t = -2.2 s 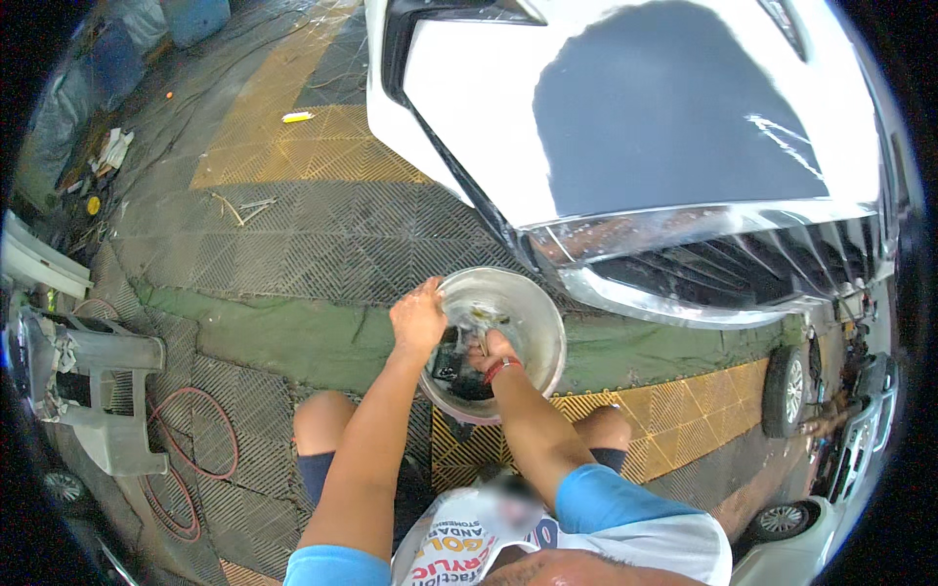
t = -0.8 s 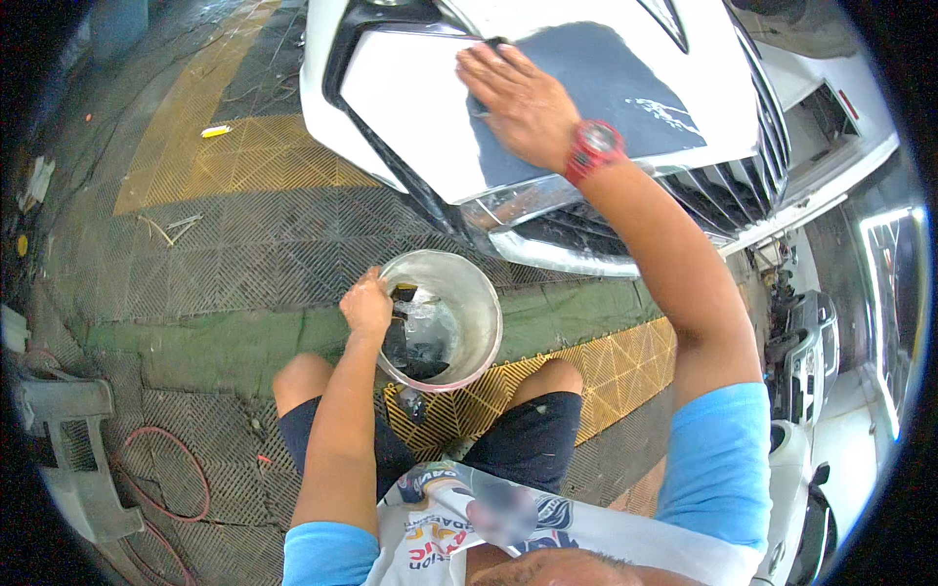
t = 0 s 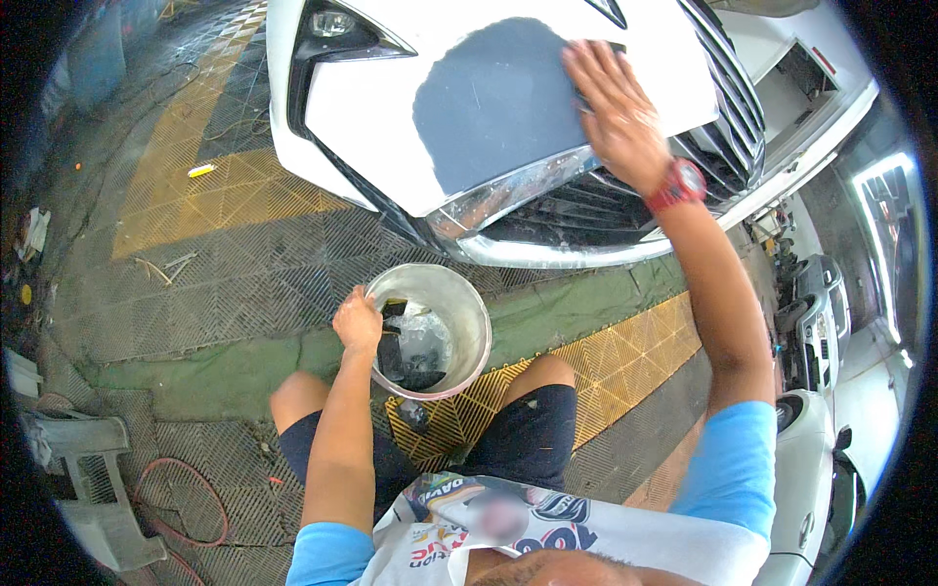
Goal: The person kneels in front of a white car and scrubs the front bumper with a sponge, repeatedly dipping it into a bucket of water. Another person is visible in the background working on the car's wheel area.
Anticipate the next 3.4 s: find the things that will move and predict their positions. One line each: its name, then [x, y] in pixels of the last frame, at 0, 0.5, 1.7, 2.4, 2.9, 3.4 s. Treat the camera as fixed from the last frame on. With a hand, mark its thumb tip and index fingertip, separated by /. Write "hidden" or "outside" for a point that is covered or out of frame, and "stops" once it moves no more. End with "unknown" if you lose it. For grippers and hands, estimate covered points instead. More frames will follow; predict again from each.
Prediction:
black sanding block: [598, 62] [635, 106] [488, 128] [555, 100] [531, 91] [594, 61]
left hand: [372, 298]/[361, 290] [365, 296]/[350, 281] [504, 188]/[524, 139] [560, 169]/[584, 125] [535, 158]/[557, 108] [604, 109]/[622, 58]
right hand: [591, 107]/[572, 53] [606, 142]/[606, 90] [666, 26]/[686, 2] [679, 32]/[694, 11] [687, 51]/[696, 28] [684, 39]/[694, 18]

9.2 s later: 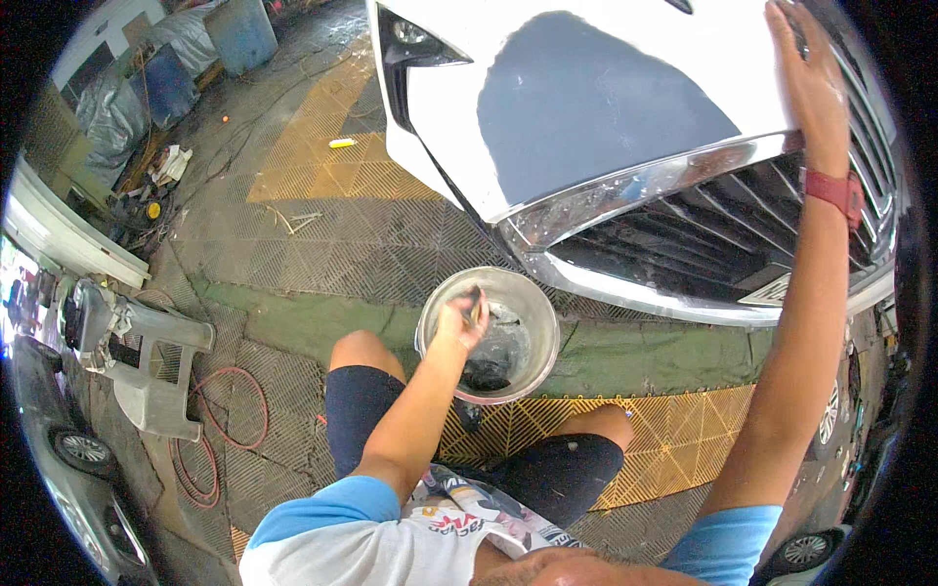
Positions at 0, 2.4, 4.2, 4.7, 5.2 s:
black sanding block: [472, 305] [476, 151] [489, 92] [528, 87] [505, 53]
left hand: [465, 297]/[470, 286] [502, 176]/[482, 137] [538, 107]/[500, 66] [560, 112]/[523, 65] [555, 102]/[535, 41]

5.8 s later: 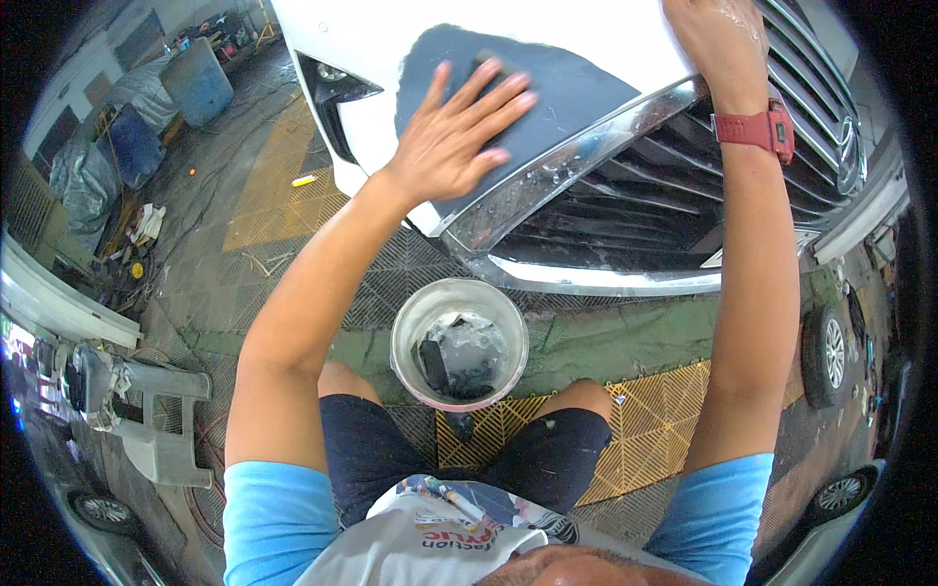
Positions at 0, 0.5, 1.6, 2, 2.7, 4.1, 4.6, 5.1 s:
black sanding block: [487, 79] [632, 48] [436, 175] [459, 217] [467, 338] [681, 63] [562, 35] [484, 13]
left hand: [518, 154]/[537, 97] [630, 142]/[663, 89] [462, 197]/[431, 159] [470, 247]/[450, 208] [448, 362]/[446, 360] [446, 344]/[440, 341] [444, 347]/[440, 345] [449, 351]/[444, 349]

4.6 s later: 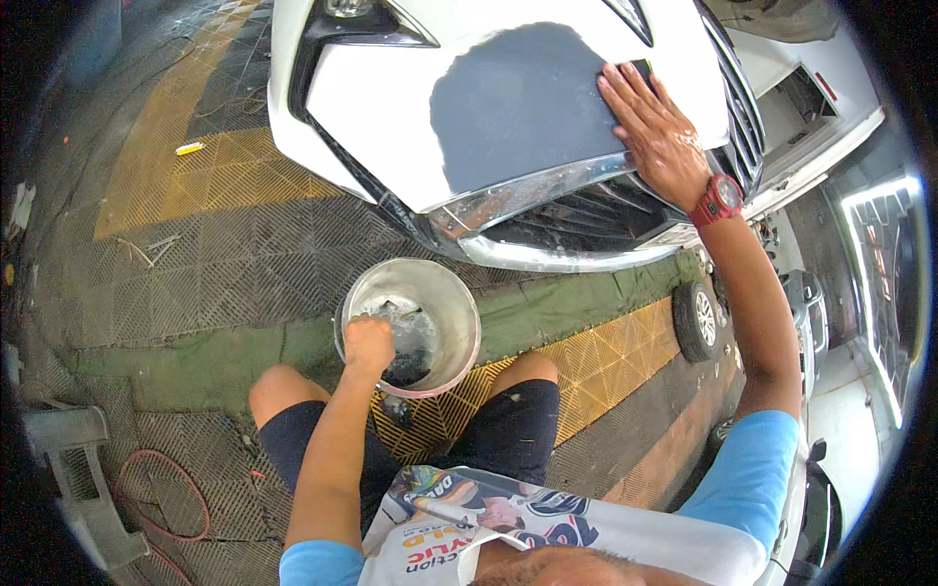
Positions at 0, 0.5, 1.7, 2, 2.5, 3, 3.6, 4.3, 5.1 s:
black sanding block: [633, 78] [580, 30] [541, 66] [533, 59] [502, 57] [449, 100] [466, 123] [470, 108] [445, 66]
right hand: [612, 114]/[590, 71] [569, 77]/[546, 33] [537, 117]/[496, 75] [529, 107]/[489, 69] [513, 113]/[474, 73] [450, 169]/[422, 127] [463, 178]/[436, 141] [470, 158]/[445, 124] [439, 74]/[444, 51]

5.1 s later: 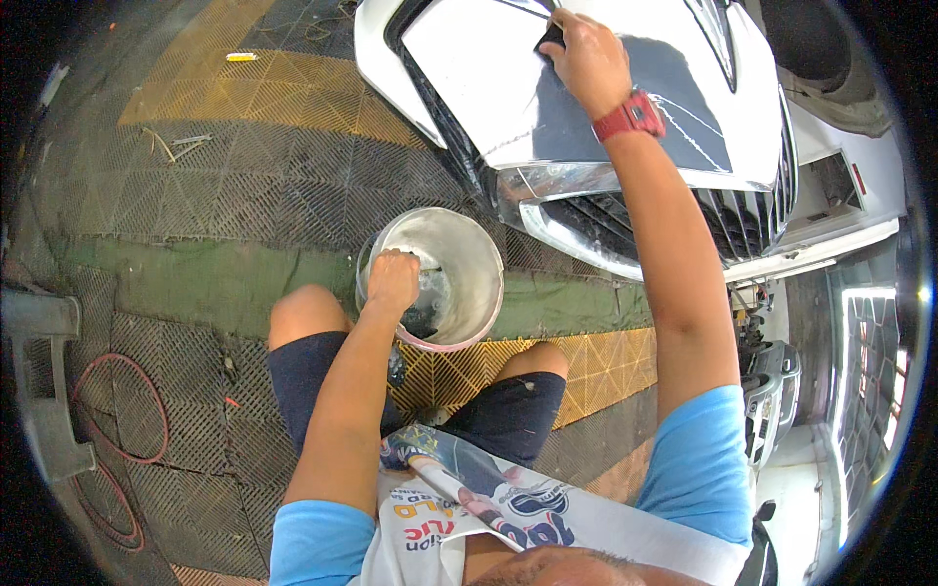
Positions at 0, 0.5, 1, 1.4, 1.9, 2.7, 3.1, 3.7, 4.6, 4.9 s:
black sanding block: [553, 38] [545, 72] [547, 107] [583, 56] [580, 138] [689, 110] [604, 142] [685, 146] hidden hidden
dark sponge: hidden hidden hidden hidden hidden hidden hidden hidden [564, 158] [706, 104]
left hand: [406, 273]/[406, 272] [408, 273]/[405, 271] [411, 272]/[406, 269] [409, 272]/[405, 269] [411, 273]/[407, 268] [402, 272]/[393, 267] [398, 273]/[390, 267] [396, 273]/[387, 268] [572, 154]/[564, 139] [715, 117]/[704, 93]
right hand: [545, 42]/[555, 25] [535, 73]/[556, 70] [540, 99]/[556, 87] [573, 98]/[548, 58] [572, 183]/[552, 141] [655, 144]/[657, 95] [593, 179]/[593, 132] [670, 172]/[688, 132] [450, 299]/[457, 279] [418, 316]/[426, 306]

